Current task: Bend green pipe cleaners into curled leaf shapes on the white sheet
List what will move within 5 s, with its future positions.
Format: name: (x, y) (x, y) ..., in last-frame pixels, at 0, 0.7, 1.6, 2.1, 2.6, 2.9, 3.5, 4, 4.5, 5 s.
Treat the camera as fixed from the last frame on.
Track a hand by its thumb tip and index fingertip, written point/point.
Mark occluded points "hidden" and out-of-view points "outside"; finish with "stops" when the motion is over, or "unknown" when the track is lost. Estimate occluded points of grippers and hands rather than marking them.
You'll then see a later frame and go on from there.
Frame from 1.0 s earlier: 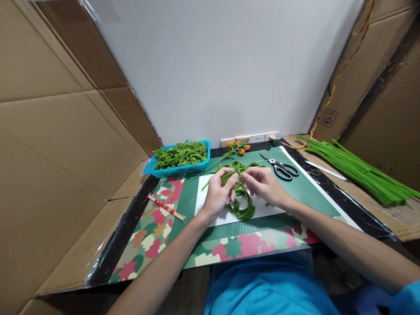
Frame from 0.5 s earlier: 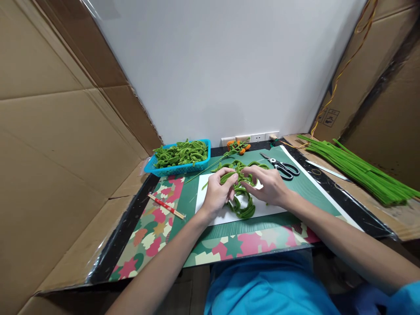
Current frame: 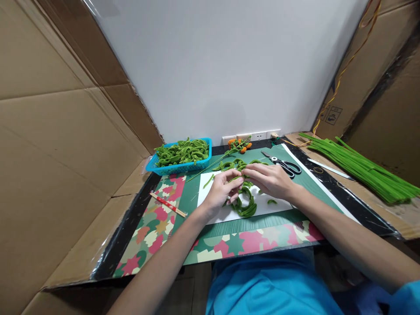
left hand: (247, 177)/(242, 180) (246, 183)/(241, 184) (245, 176)/(244, 183) (247, 180)/(245, 179) (240, 173)/(242, 182) (241, 177)/(240, 182) (240, 184)/(241, 187) (239, 175)/(237, 183) (238, 181)/(240, 183) (237, 173)/(234, 183)
right hand: (249, 178)/(243, 174) (247, 182)/(245, 185) (248, 180)/(246, 182) (245, 178)/(247, 184) (245, 179)/(242, 182) (246, 180)/(239, 180) (241, 179)/(246, 187) (244, 179)/(237, 180) (239, 177)/(245, 186) (244, 177)/(239, 179)

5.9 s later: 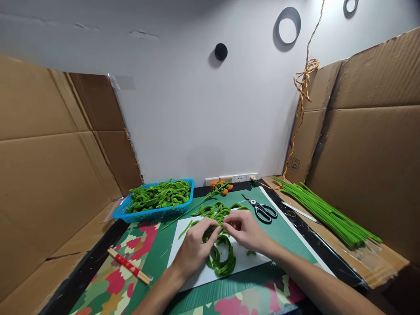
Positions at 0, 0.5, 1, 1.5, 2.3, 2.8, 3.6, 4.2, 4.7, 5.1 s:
curled green pipe cleaner leaf: (221, 227) (224, 218) (224, 228) (225, 223) (229, 229) (230, 222) stops
left hand: (219, 228)/(221, 230) (225, 226)/(224, 236) (233, 237)/(226, 243) (229, 228)/(223, 235) (232, 236)/(228, 240) (231, 231)/(231, 234) (234, 234)/(225, 245) (234, 237)/(223, 248) (230, 236)/(224, 248) (227, 237)/(225, 245)
right hand: (223, 226)/(223, 232) (229, 212)/(230, 219) (225, 217)/(228, 228) (229, 216)/(226, 222) (229, 225)/(225, 227) (227, 223)/(232, 233) (232, 223)/(240, 232) (233, 229)/(220, 219) (235, 225)/(225, 219) (232, 226)/(228, 227)

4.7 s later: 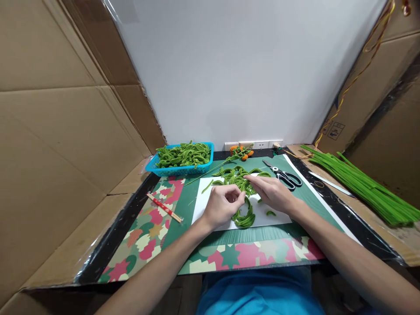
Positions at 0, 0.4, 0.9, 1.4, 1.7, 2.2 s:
curled green pipe cleaner leaf: (249, 184) (247, 185) (263, 214) (265, 218) (264, 221) (271, 209)
left hand: (247, 194)/(241, 203) (243, 194)/(241, 201) (238, 187)/(238, 197) (234, 182)/(235, 192) (233, 181)/(232, 192) (220, 169)/(221, 180)
right hand: (252, 185)/(242, 179) (250, 186)/(245, 186) (274, 208)/(271, 208) (272, 216)/(268, 211) (272, 216)/(267, 217) (272, 214)/(265, 208)

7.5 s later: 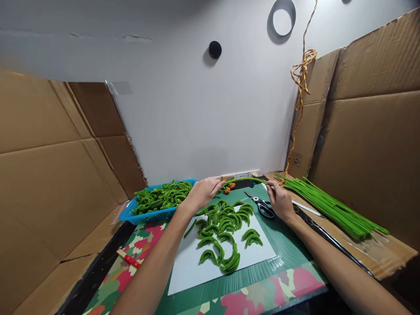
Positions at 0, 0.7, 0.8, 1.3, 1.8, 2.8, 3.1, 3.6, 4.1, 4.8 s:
long green pipe cleaner: (245, 179) (243, 177) (241, 184) (249, 193) (255, 194) (258, 200) (257, 201) (248, 204) (245, 201) (273, 187)
left hand: (224, 182)/(219, 192) (238, 199)/(239, 208) (238, 207)/(239, 214) (250, 220)/(251, 230) (244, 217)/(247, 229) (238, 211)/(236, 214) (241, 217)/(241, 214) (237, 215)/(236, 211) (231, 213)/(232, 211) (224, 209)/(223, 211)
right hand: (267, 187)/(265, 185) (250, 206)/(249, 208) (249, 214)/(247, 213) (250, 216)/(252, 215) (255, 212)/(259, 211) (250, 213)/(250, 208) (251, 209)/(248, 198) (248, 206)/(244, 199) (250, 201)/(248, 206) (266, 188)/(261, 190)

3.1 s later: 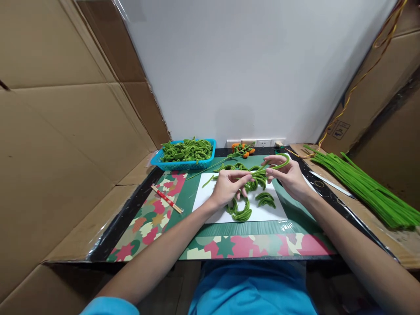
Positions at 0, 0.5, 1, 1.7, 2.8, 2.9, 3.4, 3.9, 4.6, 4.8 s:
long green pipe cleaner: (274, 164) (264, 166) (260, 163) (295, 153) (302, 167) stops
short green pipe cleaner piece: (207, 182) (207, 182) (207, 182) hidden (215, 167) (227, 167) (254, 170) hidden hidden hidden
left hand: (254, 176)/(254, 174) (250, 174)/(249, 171) (244, 171)/(245, 170) (237, 167)/(236, 169) (213, 172)/(211, 175) (228, 172)/(223, 174) (255, 177)/(252, 179) (252, 216)/(262, 193) (248, 199)/(254, 186) (250, 189)/(252, 175)
right hand: (266, 170)/(265, 160) (264, 167)/(260, 160) (267, 163)/(262, 168) (288, 152)/(281, 155) (271, 167)/(265, 161) (262, 174)/(256, 162) (251, 183)/(245, 168) (261, 175)/(258, 177) (262, 175)/(262, 179) (262, 176)/(255, 175)

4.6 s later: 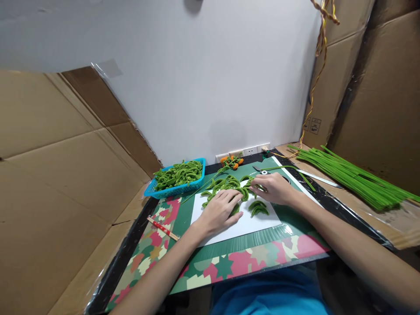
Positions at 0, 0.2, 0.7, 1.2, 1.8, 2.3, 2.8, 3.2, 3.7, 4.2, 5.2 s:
curled green pipe cleaner leaf: hidden hidden (239, 193) (239, 196) (238, 197) (239, 198) (238, 199) (239, 200) (237, 199) (236, 195) (235, 201)
left hand: (242, 213)/(246, 198) (241, 203)/(242, 189) (234, 198)/(236, 197) (236, 202)/(241, 198) (237, 205)/(241, 209) (241, 207)/(247, 208) (241, 204)/(242, 202) (241, 206)/(241, 203) (237, 202)/(236, 199) (236, 200)/(237, 198) (236, 206)/(237, 208)
right hand: (250, 187)/(252, 190) (251, 187)/(245, 188) (245, 192)/(243, 192) (243, 198)/(240, 198) (245, 193)/(242, 194) (242, 196)/(238, 199) (242, 197)/(235, 198) (242, 199)/(238, 201) (238, 198)/(240, 202) (238, 197)/(236, 196) (235, 199)/(236, 196)

